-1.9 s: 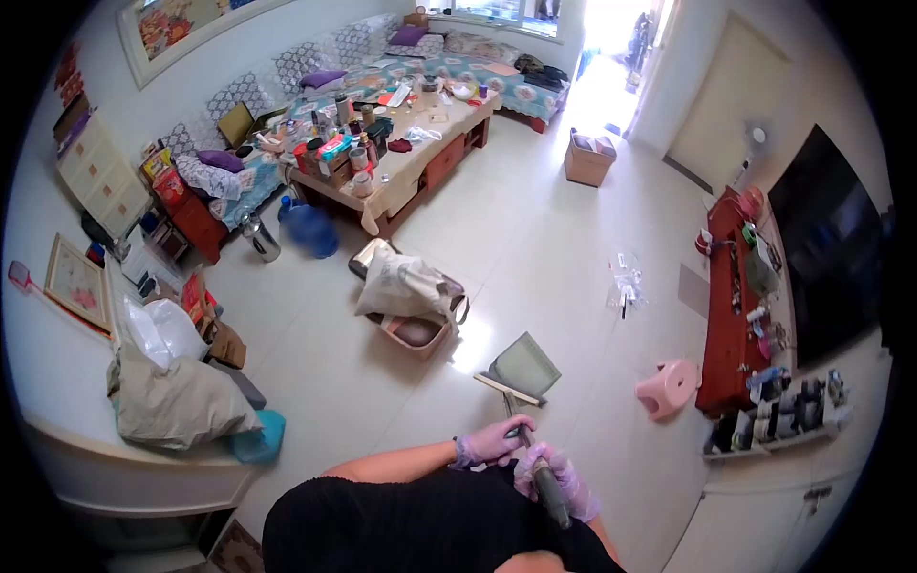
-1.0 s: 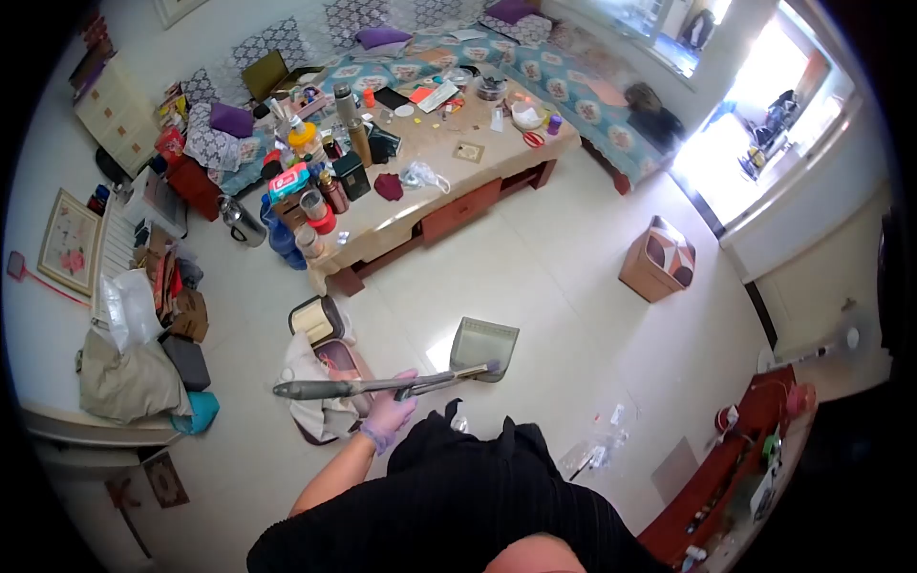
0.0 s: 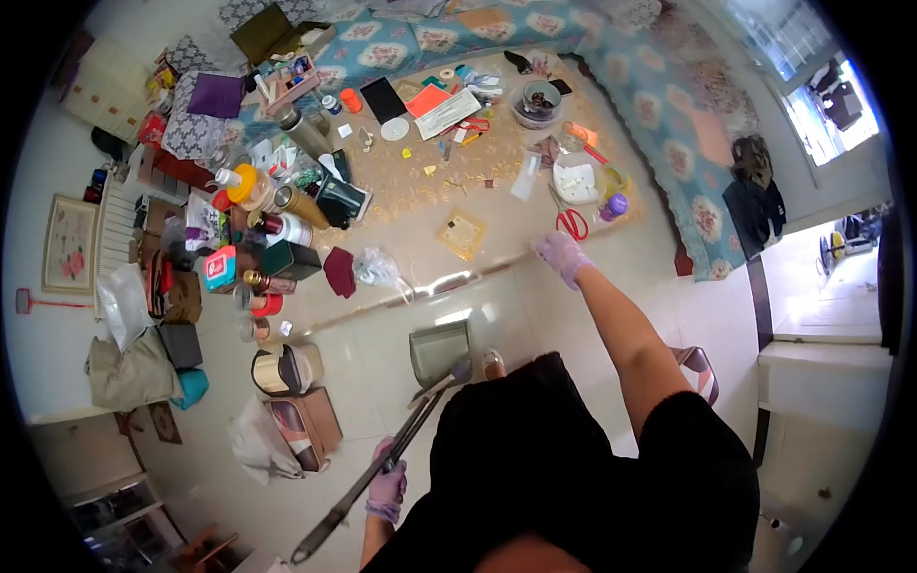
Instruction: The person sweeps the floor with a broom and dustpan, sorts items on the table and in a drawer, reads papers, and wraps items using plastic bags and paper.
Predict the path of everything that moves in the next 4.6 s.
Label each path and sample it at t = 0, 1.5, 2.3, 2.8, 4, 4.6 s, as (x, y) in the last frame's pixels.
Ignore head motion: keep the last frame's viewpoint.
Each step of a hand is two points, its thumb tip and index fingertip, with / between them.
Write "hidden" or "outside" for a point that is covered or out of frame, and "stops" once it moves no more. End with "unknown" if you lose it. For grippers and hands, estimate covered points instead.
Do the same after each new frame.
long-handled broom: (398, 444) (521, 492) outside (627, 559) (619, 500) (619, 495)
grey-green dustpan: (440, 351) (454, 444) outside outside (598, 508) (598, 505)
left hand: (403, 466)/(390, 442) (532, 478)/(512, 472) (611, 570)/(602, 572) (639, 554)/(639, 556) (650, 511)/(651, 506) (652, 507)/(653, 502)
right hand: (542, 251)/(539, 251) (433, 310)/(432, 310) (473, 551)/(471, 548) outside (549, 524)/(545, 525) (554, 518)/(553, 520)

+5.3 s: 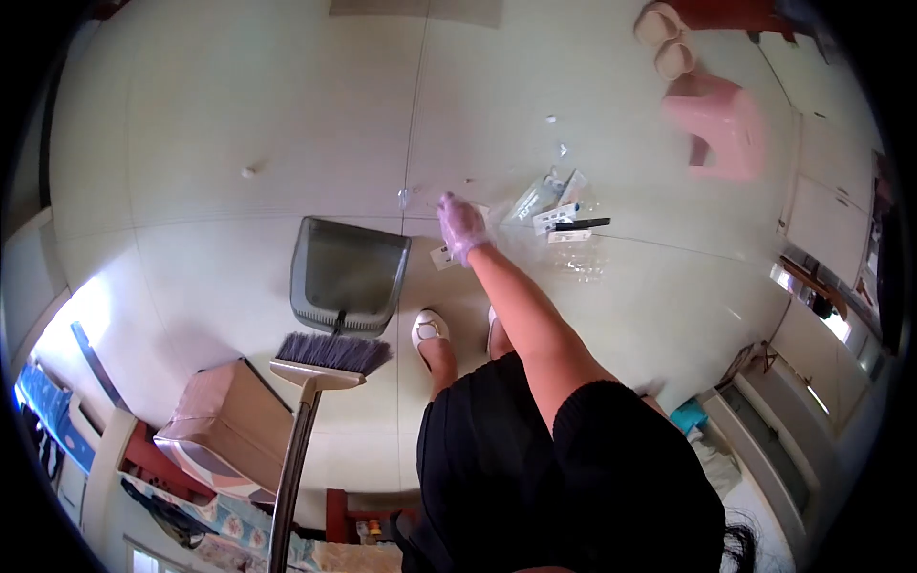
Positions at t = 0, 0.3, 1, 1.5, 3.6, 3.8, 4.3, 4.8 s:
long-handled broom: (308, 404) (295, 456) outside hidden outside outside outside outside
grey-green dustpan: (350, 274) (359, 292) outside outside outside outside outside outside
left hand: (263, 537)/(256, 526) (259, 572)/(251, 560) outside outside outside outside outside outside
right hand: (443, 206)/(443, 209) (531, 296)/(525, 296) (524, 563)/(518, 563) (425, 568)/(424, 565) outside outside outside outside

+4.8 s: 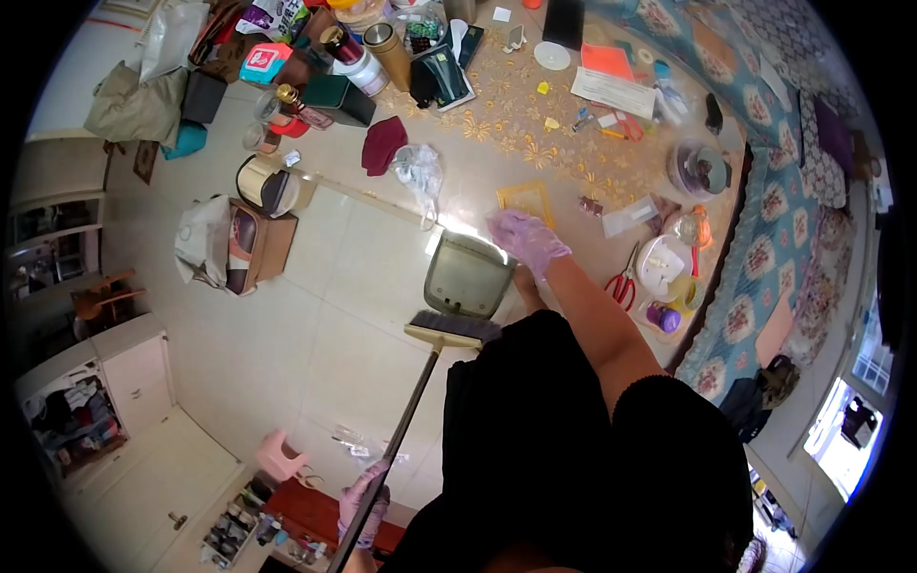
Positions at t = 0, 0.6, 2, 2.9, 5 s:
long-handled broom: (414, 401) (412, 402) (404, 374) (397, 350) (414, 349)
grey-green dustpan: (468, 275) (452, 276) (419, 262) (415, 258) (433, 251)
left hand: (383, 495)/(382, 467) (390, 490)/(385, 471) (400, 426)/(393, 406) (394, 395)/(376, 374) (395, 433)/(400, 427)
right hand: (509, 228)/(499, 223) (501, 234)/(500, 230) (430, 179)/(445, 169) (578, 114)/(583, 118) (514, 82)/(529, 78)

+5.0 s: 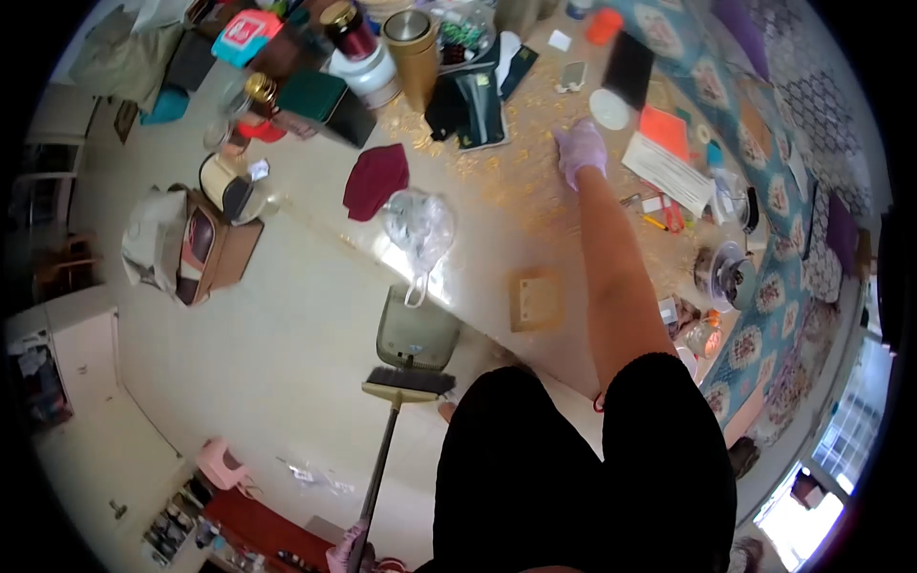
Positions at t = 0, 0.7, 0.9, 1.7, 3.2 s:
long-handled broom: (384, 447) (357, 465) (357, 454) (354, 459) (356, 451)
grey-green dustpan: (418, 331) (366, 369) (367, 361) (362, 366) (364, 358)
red wooden drawer: hidden (447, 303) (453, 294) (416, 335) (416, 335)
left hand: (361, 540)/(365, 532) (355, 524)/(347, 509) (349, 518)/(341, 505) (347, 523)/(341, 509) (350, 513)/(344, 500)
right hand: (560, 133)/(577, 131) (451, 337)/(448, 339) (468, 300)/(463, 300) (411, 353)/(413, 356) (448, 318)/(449, 302)

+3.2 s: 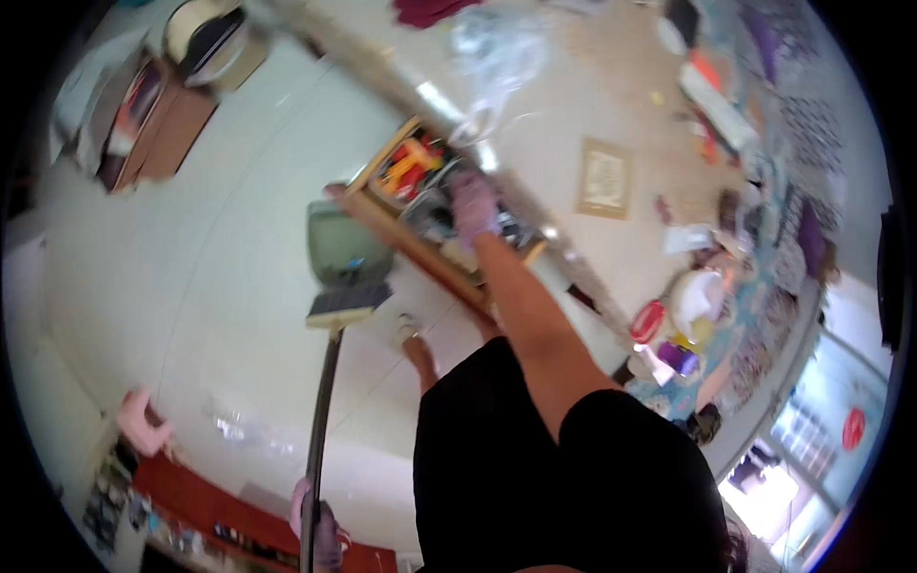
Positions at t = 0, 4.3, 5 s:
long-handled broom: (324, 394) (324, 370) (313, 376)
left hand: (324, 497)/(310, 476) (319, 474)/(281, 429) (388, 384)/(353, 346)
right hand: (462, 206)/(465, 187) (735, 122)/(732, 113) (720, 109)/(713, 104)

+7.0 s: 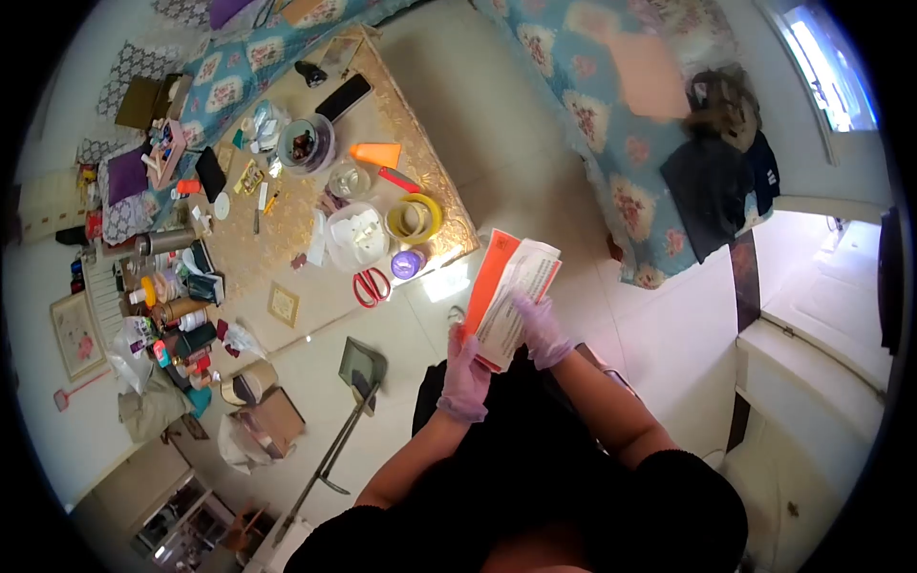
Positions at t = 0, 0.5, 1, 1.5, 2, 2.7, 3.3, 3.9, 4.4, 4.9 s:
orange booklet with white printed papers: (509, 298) (493, 262) (509, 281) (551, 234) (550, 218) (582, 167) hidden hidden hidden hidden
flat pink folder: (649, 74) (649, 74) (649, 74) (649, 74) (649, 74) (649, 74) (649, 74) (635, 56) outside outside
left hand: (474, 339)/(464, 322) (471, 289)/(471, 279) (474, 273)/(476, 261) (534, 254)/(525, 249) (538, 238)/(530, 235) (579, 187)/(574, 184) (544, 262)/(542, 262) (547, 247)/(549, 247) (468, 146)/(474, 146) (412, 97)/(418, 97)
right hand: (512, 294)/(504, 291) (526, 313)/(517, 295) (555, 298)/(554, 286) (598, 194)/(595, 191) (613, 193)/(611, 191) (639, 180)/(640, 180) (598, 170)/(590, 172) (647, 83)/(645, 89) (574, 9)/(579, 14) outside

